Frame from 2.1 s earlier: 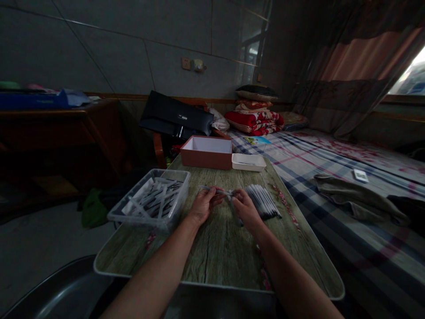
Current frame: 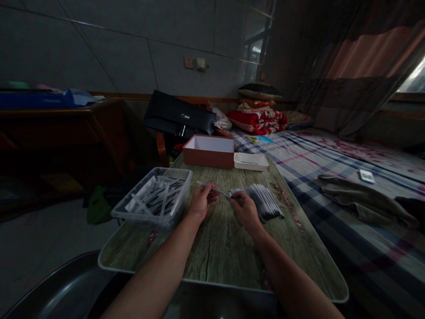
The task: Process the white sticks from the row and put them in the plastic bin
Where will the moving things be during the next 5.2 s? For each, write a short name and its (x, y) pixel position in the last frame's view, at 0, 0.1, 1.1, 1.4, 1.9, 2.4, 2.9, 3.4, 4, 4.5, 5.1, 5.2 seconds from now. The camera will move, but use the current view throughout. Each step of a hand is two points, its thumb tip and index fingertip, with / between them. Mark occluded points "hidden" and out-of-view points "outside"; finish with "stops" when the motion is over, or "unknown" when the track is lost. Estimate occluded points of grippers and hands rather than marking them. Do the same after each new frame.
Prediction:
white pen-like stick: (212, 189) (212, 189) (215, 193) (217, 197) (223, 202) (223, 203) (217, 200) (215, 184) (163, 183) hidden hidden hidden
left hand: (212, 184)/(213, 188) (211, 183)/(213, 188) (213, 184)/(221, 188) (221, 192)/(222, 195) (223, 192)/(231, 196) (222, 195)/(227, 196) (222, 197)/(222, 195) (218, 191)/(219, 193) (161, 186)/(167, 181) (170, 194)/(181, 182) (174, 183)/(179, 183) (186, 184)/(191, 184)
right hand: (231, 201)/(233, 200) (233, 203)/(234, 199) (226, 208)/(231, 212) (233, 201)/(232, 203) (248, 193)/(245, 191) (251, 187)/(235, 187) (266, 185)/(251, 184) (237, 198)/(235, 194) (236, 207)/(234, 205) (232, 210)/(231, 207) (230, 206)/(228, 196) (230, 204)/(229, 196)

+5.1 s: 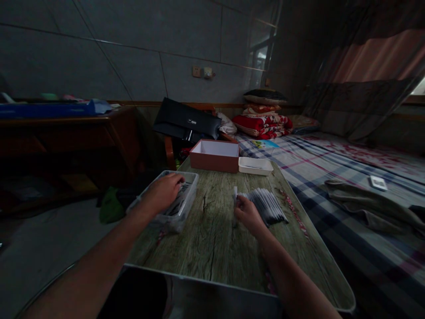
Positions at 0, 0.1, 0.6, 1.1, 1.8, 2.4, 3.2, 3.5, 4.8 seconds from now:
white pen-like stick: (235, 203) (237, 201) (234, 200) (225, 201) (223, 198) stops
left hand: (182, 185)/(186, 186) (193, 187)/(197, 186) (228, 204)/(231, 204) (222, 202)/(223, 198) (229, 201)/(231, 204) (232, 198)/(231, 201) (229, 197)/(228, 201) (230, 198)/(229, 201) (226, 204)/(228, 197)
right hand: (234, 209)/(232, 199) (234, 208)/(233, 199) (239, 200)/(240, 198) (232, 207)/(229, 209) (228, 208)/(220, 204) (228, 205)/(221, 202) (227, 205)/(225, 210) (228, 206)/(224, 210) (238, 198)/(240, 203)

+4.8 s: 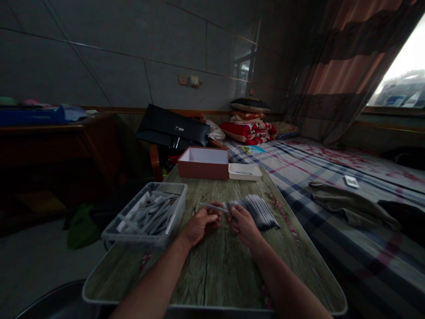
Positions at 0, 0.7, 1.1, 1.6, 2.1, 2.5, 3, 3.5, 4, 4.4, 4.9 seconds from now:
white pen-like stick: (214, 207) (211, 208) (212, 208) (211, 206) (212, 208) (211, 207) (207, 205) (210, 208) (201, 210) (214, 216) (213, 226)
left hand: (218, 215)/(220, 207) (214, 204)/(212, 207) (215, 204)/(213, 207) (215, 204)/(212, 207) (215, 204)/(213, 207) (215, 204)/(213, 206) (211, 201)/(209, 205) (212, 202)/(211, 201) (200, 205)/(202, 201) (217, 211)/(219, 212) (217, 220)/(221, 216)
right hand: (230, 207)/(232, 212) (222, 215)/(225, 219) (225, 211)/(224, 221) (223, 214)/(227, 216) (225, 211)/(226, 215) (222, 215)/(227, 217) (223, 218)/(229, 216) (220, 222)/(222, 227) (230, 256)/(232, 256) (218, 230)/(220, 234) (239, 213)/(234, 205)

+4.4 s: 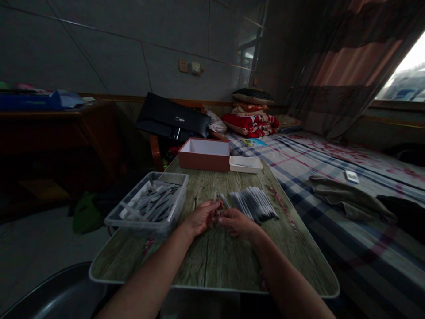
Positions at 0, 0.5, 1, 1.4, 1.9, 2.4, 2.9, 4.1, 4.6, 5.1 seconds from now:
white pen-like stick: (214, 206) (213, 216) (215, 216) (210, 213) (211, 209) (169, 171) (171, 189) hidden hidden hidden
white pen-like stick: (225, 202) (225, 202) (225, 202) (225, 202) (225, 202) (226, 200) (226, 200) (226, 200) (216, 198) (218, 199)
left hand: (217, 201)/(220, 202) (217, 210)/(221, 206) (217, 210)/(220, 206) (214, 204)/(216, 204) (221, 207)/(220, 204) (173, 182)/(175, 180) (174, 193)/(174, 192) (221, 200)/(225, 200) (219, 199)/(219, 200) (220, 199)/(221, 202)
right hand: (218, 219)/(220, 223) (239, 204)/(234, 196) (232, 203)/(221, 198) (232, 206)/(232, 206) (231, 208)/(232, 209) (230, 207)/(231, 208) (230, 207)/(231, 208) (233, 203)/(228, 201) (223, 210)/(219, 200) (220, 211)/(214, 205)

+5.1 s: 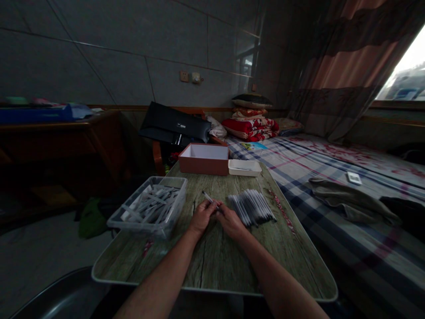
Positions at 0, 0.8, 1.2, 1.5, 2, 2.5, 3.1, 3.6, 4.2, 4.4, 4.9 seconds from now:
white pen-like stick: (211, 200) (209, 199) (211, 201) (211, 201) (210, 200) (210, 200) (210, 200) (211, 210) (210, 202) stops
left hand: (217, 201)/(219, 205) (215, 201)/(218, 204) (216, 202)/(218, 206) (217, 203)/(218, 207) (216, 202)/(218, 205) (217, 202)/(218, 204) (216, 201)/(217, 205) (214, 203)/(213, 198) (213, 208)/(216, 202) (214, 203)/(215, 201) (211, 199)/(212, 201)
right hand: (218, 214)/(212, 207) (217, 211)/(211, 205) (215, 211)/(210, 213) (216, 212)/(210, 213) (216, 211)/(209, 207) (217, 213)/(211, 207) (215, 212)/(208, 207) (224, 204)/(222, 206) (225, 200)/(229, 211) (226, 201)/(229, 210) (224, 202)/(224, 210)

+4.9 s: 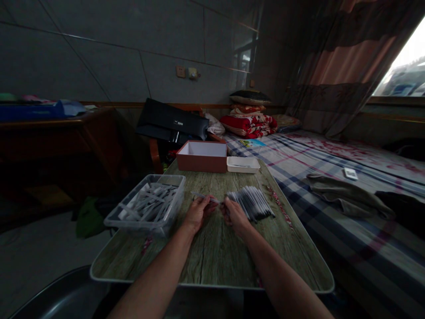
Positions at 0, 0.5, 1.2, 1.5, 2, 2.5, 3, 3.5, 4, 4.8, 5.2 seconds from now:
white pen-like stick: (207, 198) (207, 198) (207, 199) (199, 195) (202, 198) (207, 198) (207, 205) (217, 210) (217, 207) (210, 190) (154, 176)
left hand: (210, 196)/(211, 198) (211, 196)/(212, 198) (210, 196)/(212, 198) (204, 193)/(205, 196) (203, 194)/(205, 194) (207, 198)/(211, 196) (211, 201)/(212, 201) (218, 209)/(221, 205) (217, 209)/(220, 205) (217, 197)/(217, 196) (159, 184)/(162, 180)
right hand: (223, 199)/(223, 207) (221, 201)/(223, 208) (222, 199)/(221, 206) (222, 207)/(226, 204) (216, 217)/(220, 217) (219, 221)/(221, 221) (235, 192)/(227, 198) (236, 192)/(218, 193) (230, 196)/(220, 194) (235, 205)/(235, 207) (235, 208)/(234, 209)

